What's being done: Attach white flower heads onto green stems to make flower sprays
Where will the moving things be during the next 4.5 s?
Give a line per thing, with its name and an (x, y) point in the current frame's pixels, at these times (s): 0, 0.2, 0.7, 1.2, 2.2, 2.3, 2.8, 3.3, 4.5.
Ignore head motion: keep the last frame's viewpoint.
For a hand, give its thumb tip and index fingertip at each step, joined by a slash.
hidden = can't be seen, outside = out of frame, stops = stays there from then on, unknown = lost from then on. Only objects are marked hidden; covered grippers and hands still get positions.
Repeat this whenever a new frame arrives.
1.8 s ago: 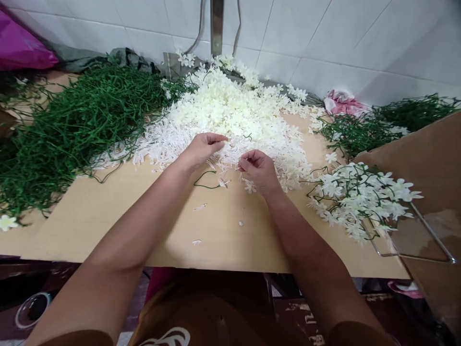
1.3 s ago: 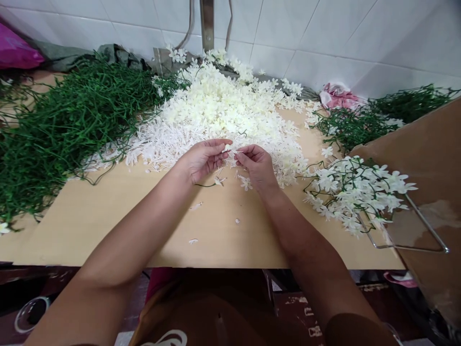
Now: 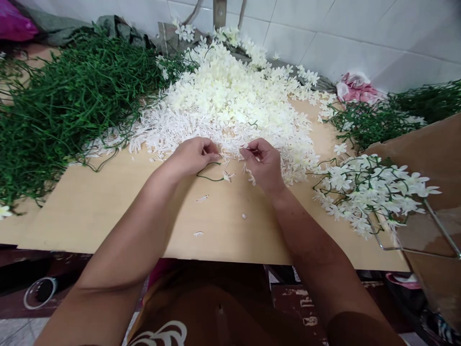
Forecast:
green stem with white flower: (209, 178) (211, 181) (215, 172) (215, 172) (217, 172) (218, 173) (223, 169) (226, 177) hidden
left hand: (219, 157)/(218, 156) (212, 168)/(214, 168) (228, 159)/(227, 157) (231, 158)/(228, 155) (231, 157)/(226, 158) (230, 157)/(226, 158) (234, 153)/(229, 157) (234, 156)/(227, 167) (206, 128)/(210, 140)
right hand: (241, 149)/(246, 153) (236, 154)/(244, 158) (231, 156)/(236, 159) (231, 156)/(240, 160) (226, 161)/(237, 165) (225, 162)/(237, 165) (230, 158)/(240, 160) (227, 165)/(238, 163) unknown

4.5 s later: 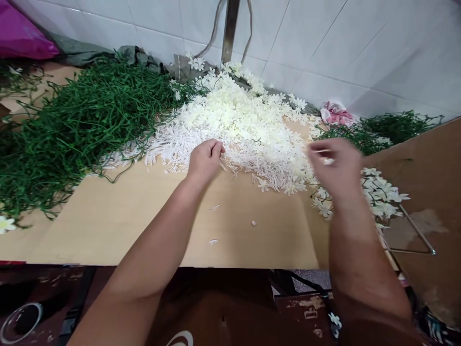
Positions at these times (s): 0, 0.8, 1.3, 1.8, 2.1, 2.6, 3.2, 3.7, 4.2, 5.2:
white flower head: hidden (241, 154) (228, 155) (221, 148) (226, 149) (230, 154) (235, 160) (244, 169) (241, 169) (238, 169)
left hand: (219, 144)/(222, 154) (233, 154)/(235, 155) (225, 152)/(222, 153) (220, 149)/(218, 144) (225, 151)/(221, 148) (236, 157)/(228, 154) (231, 159)/(233, 161) (158, 154)/(169, 157) (147, 104)/(148, 113) (239, 165)/(228, 171)

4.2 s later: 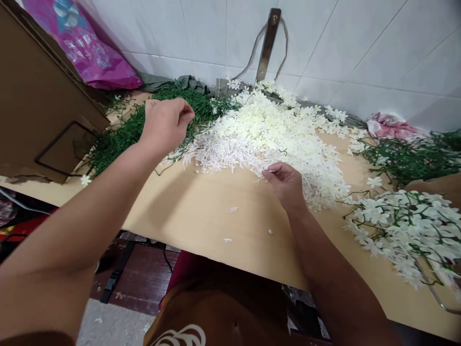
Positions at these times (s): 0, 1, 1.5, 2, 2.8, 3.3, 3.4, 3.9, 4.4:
white flower head: (262, 175) (259, 174) (255, 176) (254, 177) (253, 178) (256, 177) (255, 177) (254, 181) (254, 182)
thin green stem: hidden (239, 188) (241, 189) (241, 191) (242, 192) (232, 191) (230, 192) (232, 196) (230, 198)
left hand: (191, 117)/(191, 123) (260, 171)/(249, 176) (253, 172)/(248, 177) (252, 175)/(248, 179) (252, 177)/(250, 180) (257, 173)/(248, 183) (257, 175)/(248, 183) (251, 178)/(251, 187) (252, 180)/(248, 189)
right hand: (260, 172)/(267, 171) (259, 172)/(263, 173) (251, 176)/(260, 177) (251, 178)/(259, 180) (246, 181)/(257, 181) (255, 180)/(255, 177) (254, 179)/(256, 177) (249, 183)/(255, 183) (249, 183)/(257, 183)

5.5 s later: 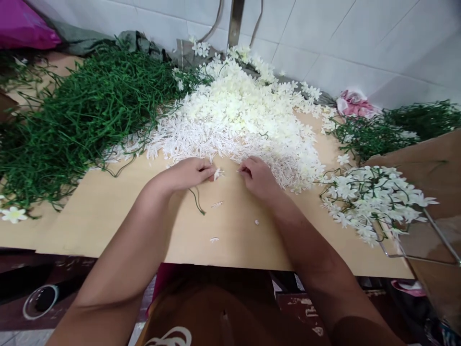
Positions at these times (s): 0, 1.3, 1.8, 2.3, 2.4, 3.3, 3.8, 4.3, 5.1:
white flower head: (218, 173) hidden hidden hidden hidden (198, 173) (205, 183) (215, 195) (202, 218)
thin green stem: (194, 196) (199, 200) (199, 200) (199, 200) (199, 200) (208, 203) (198, 153) (202, 183) (203, 205)
white flower head: hidden (240, 155) (238, 162) (236, 168) (236, 165) (239, 170) (227, 182) (230, 183) (234, 171)
left hand: (217, 172)/(210, 181) (244, 159)/(234, 158) (246, 165)/(235, 164) (244, 166)/(233, 168) (241, 164)/(234, 168) (201, 200)/(201, 204) (197, 160)/(200, 164) (218, 152)/(214, 162) (230, 173)/(223, 184)
right hand: (244, 172)/(241, 174) (247, 160)/(250, 160) (242, 162)/(244, 164) (237, 167)/(240, 170) (237, 167)/(240, 168) (233, 175)/(240, 173) (224, 187)/(230, 183) (228, 187)/(231, 183) (232, 171)/(238, 170)

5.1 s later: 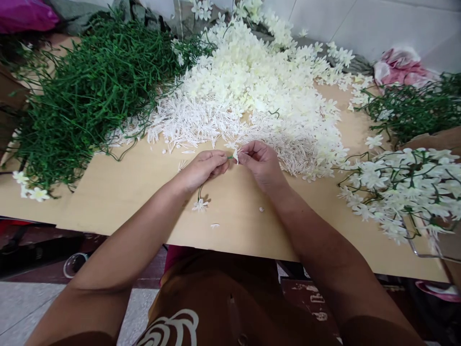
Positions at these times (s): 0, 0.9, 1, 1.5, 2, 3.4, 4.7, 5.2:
white flower head: (236, 155) (232, 160) (232, 160) (232, 161) (232, 159) (363, 148) hidden hidden
left hand: (231, 158)/(224, 170) (235, 157)/(221, 171) (236, 157)/(221, 171) (237, 156)/(223, 171) (236, 151)/(222, 169) (168, 130)/(173, 135) (229, 143)/(230, 144) (248, 140)/(237, 146)
right hand: (231, 155)/(240, 154) (225, 163)/(235, 160) (225, 164)/(235, 160) (224, 164)/(235, 162) (227, 164)/(235, 160) (295, 148)/(287, 147) (252, 153)/(253, 154) (242, 149)/(244, 151)

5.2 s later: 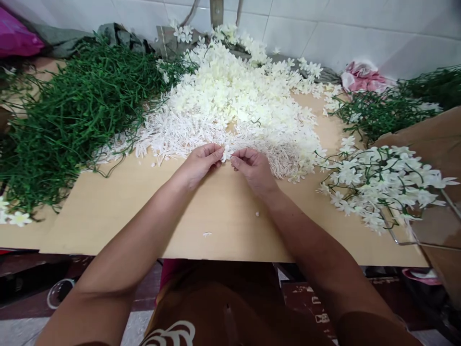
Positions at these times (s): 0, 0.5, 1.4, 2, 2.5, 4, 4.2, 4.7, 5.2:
white flower head: (227, 154) (228, 154) (230, 159) (226, 164) (221, 170) (233, 158) stops
left hand: (232, 149)/(223, 155) (231, 148)/(221, 154) (227, 158)/(226, 158) (224, 164)/(223, 166) (116, 167)/(119, 168) (226, 154)/(219, 164) (224, 160)/(224, 167) (228, 159)/(223, 170) (230, 162)/(223, 173)
right hand: (227, 158)/(230, 159) (225, 160)/(230, 161) (224, 161)/(233, 163) (228, 168)/(232, 167) (225, 172)/(229, 175) (232, 164)/(238, 161) (230, 161)/(239, 160) (230, 163)/(238, 165) (228, 167)/(237, 168)

